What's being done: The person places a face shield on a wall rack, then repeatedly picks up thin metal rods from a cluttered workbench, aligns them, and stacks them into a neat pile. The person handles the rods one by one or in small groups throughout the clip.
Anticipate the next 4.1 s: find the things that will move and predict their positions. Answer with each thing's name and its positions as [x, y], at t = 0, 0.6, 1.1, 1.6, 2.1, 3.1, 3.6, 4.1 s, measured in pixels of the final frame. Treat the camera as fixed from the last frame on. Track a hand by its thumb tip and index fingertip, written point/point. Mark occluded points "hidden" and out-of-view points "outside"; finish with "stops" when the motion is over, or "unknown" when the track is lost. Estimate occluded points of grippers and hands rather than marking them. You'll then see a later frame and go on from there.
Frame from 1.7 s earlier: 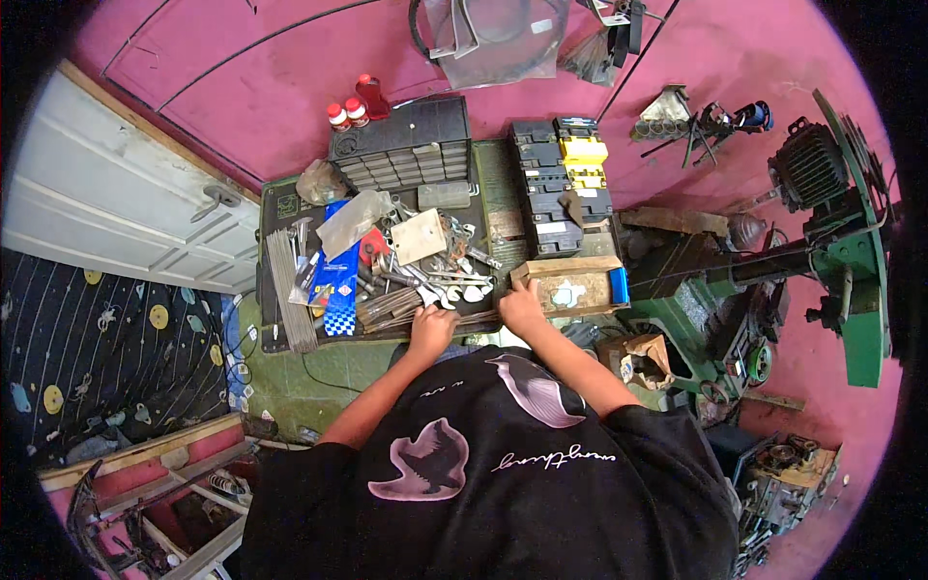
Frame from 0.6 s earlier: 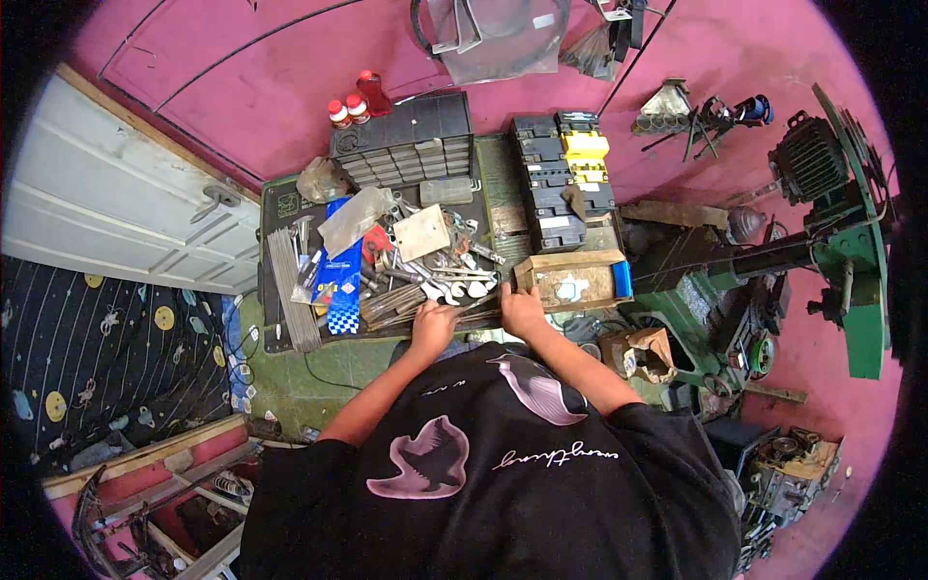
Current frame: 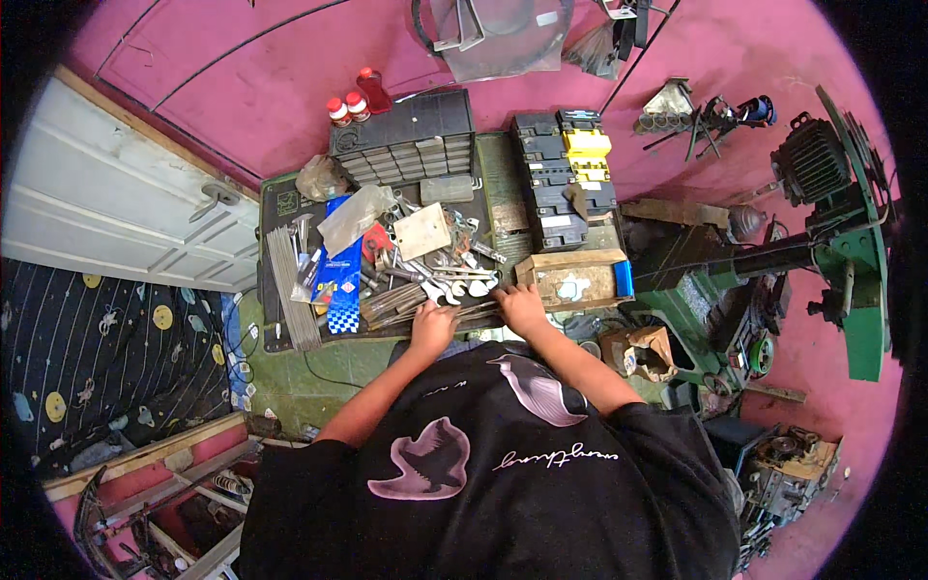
left hand: [457, 323]/[457, 310] [455, 322]/[458, 315] [453, 323]/[456, 318] [452, 323]/[454, 316] [452, 323]/[452, 311] [396, 320]/[391, 307] [376, 319]/[372, 315] [388, 299]/[389, 291]
right hand: [504, 308]/[497, 294] [501, 310]/[499, 302] [501, 311]/[498, 304] [497, 310]/[498, 303] [501, 315]/[501, 308] [449, 308]/[444, 299] [417, 305]/[419, 302] [446, 297]/[446, 292]

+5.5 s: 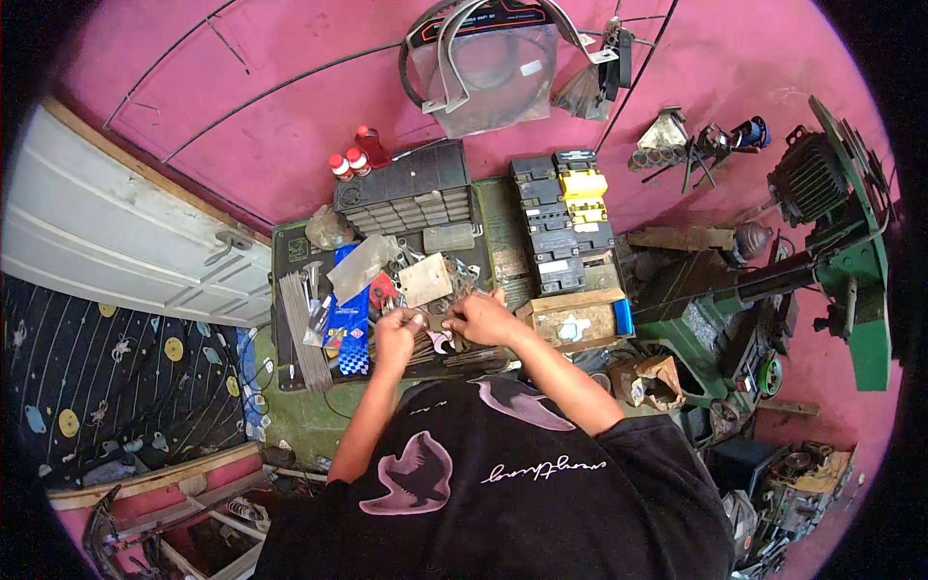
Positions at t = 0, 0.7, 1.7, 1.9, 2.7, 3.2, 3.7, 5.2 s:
small brown abrasive cloth: [439, 315] [544, 251] [563, 253] stops
thin metal rod: [447, 316] [446, 318] [481, 338] [484, 348] [480, 353] hidden hidden hidden
left hand: [417, 317]/[418, 316] [411, 330]/[407, 325] [462, 352]/[458, 346] [457, 362]/[457, 357] [449, 360]/[454, 356] [454, 359]/[454, 354] [458, 361]/[457, 355] [464, 363]/[464, 350]
right hand: [446, 326]/[453, 321] [519, 273]/[529, 253] [502, 332]/[502, 327] [512, 337]/[515, 335] [514, 349]/[522, 350] [513, 346]/[520, 347] [508, 355]/[511, 351] [481, 349]/[480, 343]

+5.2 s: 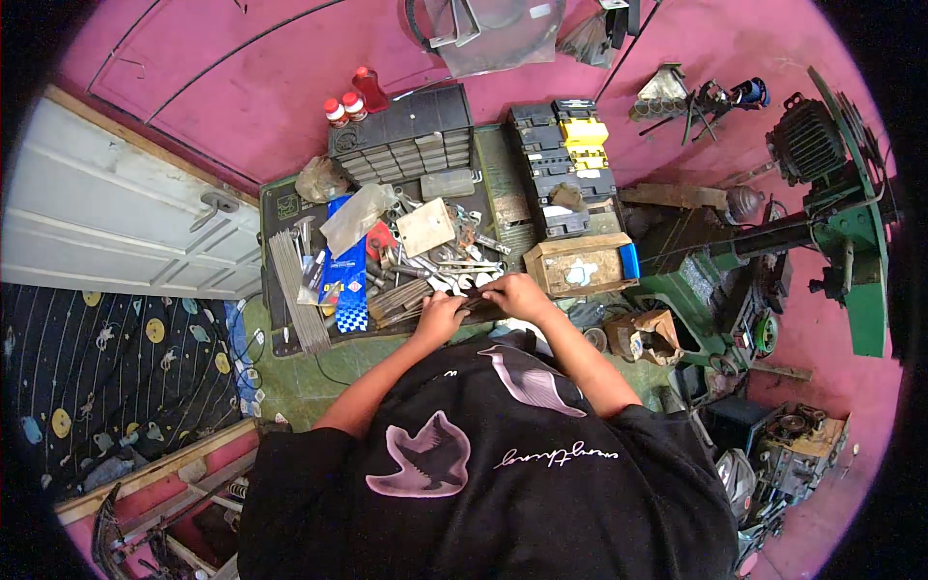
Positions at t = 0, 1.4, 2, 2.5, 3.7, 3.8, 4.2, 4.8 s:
thin metal rod: hidden hidden [412, 298] [463, 265] [454, 272] [460, 271] [478, 291] [479, 304]
left hand: [467, 314]/[467, 301] [399, 327]/[394, 319] [393, 311]/[391, 306] [434, 270]/[433, 266] [426, 292]/[421, 286] [441, 293]/[435, 287] [466, 301]/[464, 296] [462, 311]/[459, 310]
right hand: [486, 297]/[484, 291] [440, 307]/[438, 302] [454, 294]/[444, 285] [554, 211]/[541, 200] [527, 223]/[532, 196] [485, 263]/[486, 237] [490, 291]/[491, 286] [495, 304]/[496, 298]

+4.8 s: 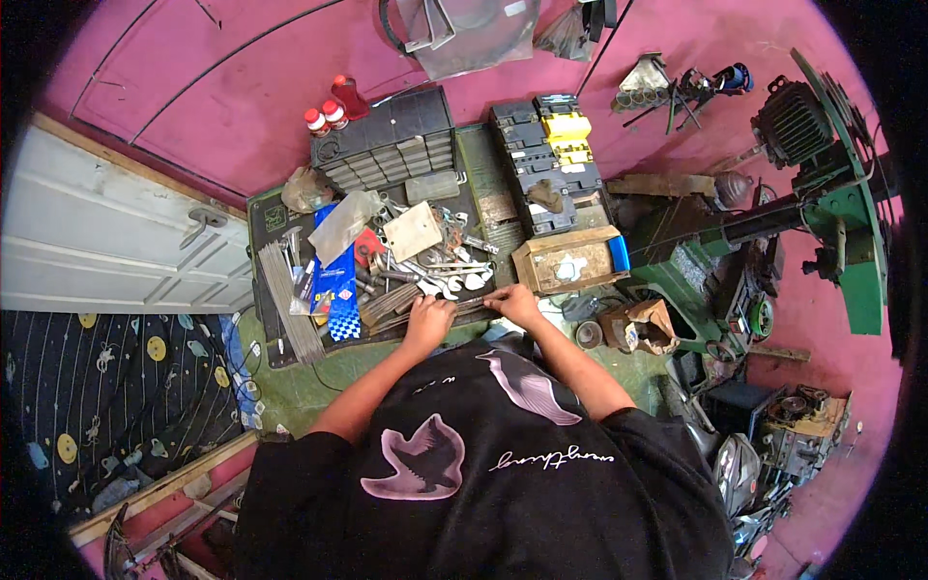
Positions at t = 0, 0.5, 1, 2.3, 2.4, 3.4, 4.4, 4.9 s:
bundle of thin metal rods: [470, 312] [467, 309] [469, 309] [466, 308] [467, 307] [448, 311] stops
thin metal rod: hidden hidden hidden hidden hidden hidden [407, 298] [420, 254]
left hand: [454, 313]/[450, 312] [455, 317]/[453, 308] [454, 315]/[453, 306] [459, 319]/[459, 302] [457, 319]/[457, 301] [401, 315]/[400, 306] [387, 311]/[385, 306] [395, 270]/[393, 265]
right hand: [487, 303]/[487, 298] [483, 313]/[482, 289] [483, 313]/[488, 298] [495, 304]/[495, 300] [497, 302]/[495, 298] [450, 307]/[449, 301] [444, 288]/[438, 279] [542, 209]/[539, 198]

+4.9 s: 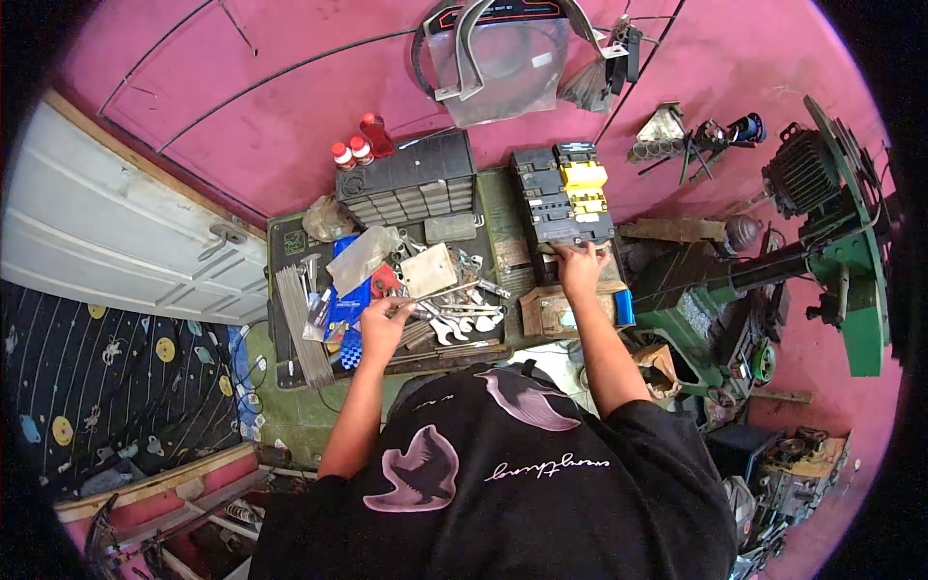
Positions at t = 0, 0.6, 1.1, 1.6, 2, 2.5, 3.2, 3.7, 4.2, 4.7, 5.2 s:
small brown abrasive cloth: [568, 248] [442, 311] [563, 240] [567, 247] [567, 247] [567, 247] [567, 247] [567, 247] [567, 247] [567, 247] [512, 253]
thin metal rod: [435, 294] [434, 311] [387, 309] [443, 321] [466, 324] [485, 340] hidden hidden hidden hidden hidden
thin metal rod: hidden hidden hidden hidden hidden hidden hidden hidden [417, 336] [464, 307] [464, 300]
left hand: [410, 307]/[409, 302] [417, 312]/[417, 306] [360, 315]/[356, 311] [445, 341]/[434, 333] [451, 344]/[445, 337] [457, 352]/[453, 351] [433, 353]/[430, 350] [407, 364]/[403, 360] [405, 347]/[402, 339] [448, 317]/[446, 311] [442, 309]/[436, 306]
right hand: [556, 257]/[553, 245] [454, 319]/[460, 311] [564, 254]/[569, 243] [443, 333]/[453, 324] [491, 318]/[494, 314] [515, 326]/[523, 326] [502, 335]/[509, 330] [435, 357]/[439, 355] [480, 317]/[479, 313] [518, 292]/[521, 276] [527, 265]/[527, 253]

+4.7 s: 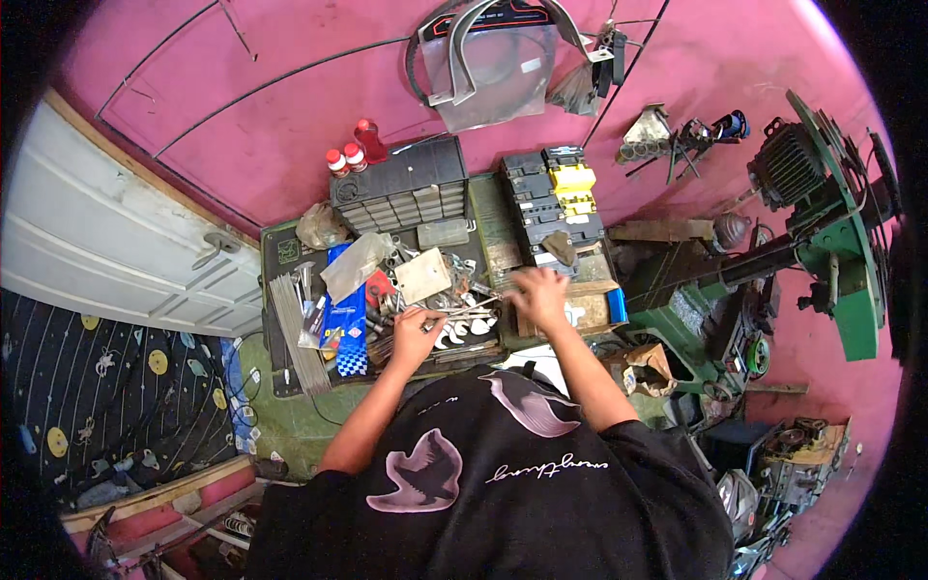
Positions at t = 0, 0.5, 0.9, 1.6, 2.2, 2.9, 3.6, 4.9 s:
small brown abrasive cloth: [560, 248] [506, 256] [451, 316] [561, 240] stops
thin metal rod: [460, 310] [459, 303] [445, 319] [442, 316] [464, 334] [485, 349] hidden hidden
left hand: [443, 320]/[441, 314] [437, 313]/[431, 310] [439, 319]/[433, 318] [419, 321]/[412, 316] [463, 340]/[460, 331] [455, 358]/[452, 356] [445, 362]/[442, 356] [429, 334]/[423, 328]
right hand: [512, 295]/[515, 278] [520, 267]/[519, 255] [459, 326]/[456, 315] [548, 255]/[559, 236] [465, 338]/[477, 333] [520, 340]/[525, 337] [491, 346]/[494, 337] [521, 281]/[520, 270]

